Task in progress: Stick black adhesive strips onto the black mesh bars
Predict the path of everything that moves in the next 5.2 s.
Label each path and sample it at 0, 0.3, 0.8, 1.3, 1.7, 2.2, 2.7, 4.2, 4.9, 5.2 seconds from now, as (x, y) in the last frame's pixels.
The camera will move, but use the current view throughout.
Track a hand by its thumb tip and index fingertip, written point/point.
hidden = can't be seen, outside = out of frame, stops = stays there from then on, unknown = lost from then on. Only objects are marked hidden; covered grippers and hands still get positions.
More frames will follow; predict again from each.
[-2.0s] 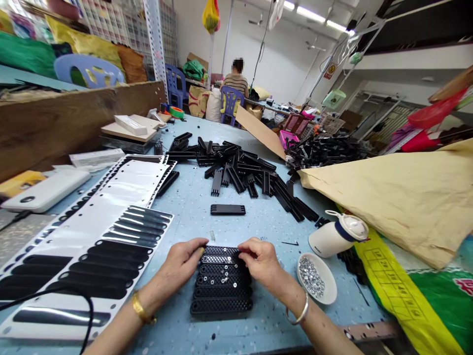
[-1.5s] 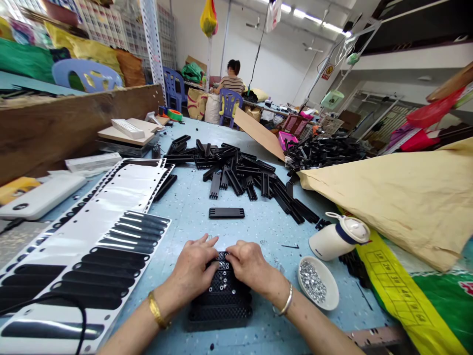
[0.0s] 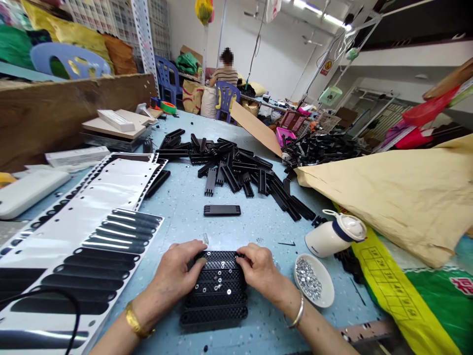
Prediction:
left hand: (203, 257)/(209, 248) (200, 259)/(207, 250) (194, 262)/(210, 252) (198, 262)/(211, 251) (198, 263)/(212, 253) (198, 262)/(213, 254) (194, 267)/(212, 256) (188, 284)/(216, 266) (178, 282)/(210, 265) (176, 284)/(208, 265)
right hand: (240, 258)/(235, 258) (244, 256)/(236, 260) (248, 268)/(236, 258) (253, 261)/(242, 254) (246, 254)/(239, 253) (245, 252)/(237, 251) (254, 268)/(240, 254) (247, 275)/(231, 265) (252, 277)/(236, 263) (253, 281)/(236, 263)

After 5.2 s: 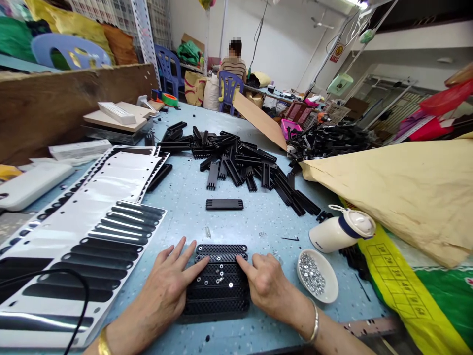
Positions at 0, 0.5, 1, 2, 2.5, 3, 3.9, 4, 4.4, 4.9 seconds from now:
small silver nut: (208, 258) (204, 258) (205, 256) hidden hidden hidden (198, 259) stops
left hand: (177, 276)/(209, 258) (173, 276)/(204, 258) (176, 276)/(205, 257) (188, 271)/(216, 253) (186, 282)/(214, 270) (187, 286)/(216, 270) (165, 290)/(201, 269) (162, 293)/(199, 270) (169, 292)/(198, 271) (176, 300)/(201, 273)
right hand: (254, 275)/(237, 257) (262, 272)/(244, 257) (261, 277)/(243, 259) (238, 273)/(221, 267) (250, 276)/(233, 267) (253, 279)/(235, 266) (267, 291)/(245, 273) stops

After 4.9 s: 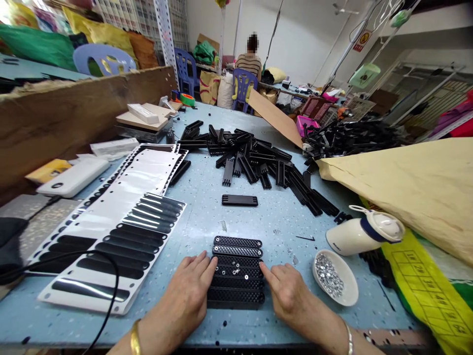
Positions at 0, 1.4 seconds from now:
left hand: (197, 284)/(219, 261) (198, 292)/(226, 271)

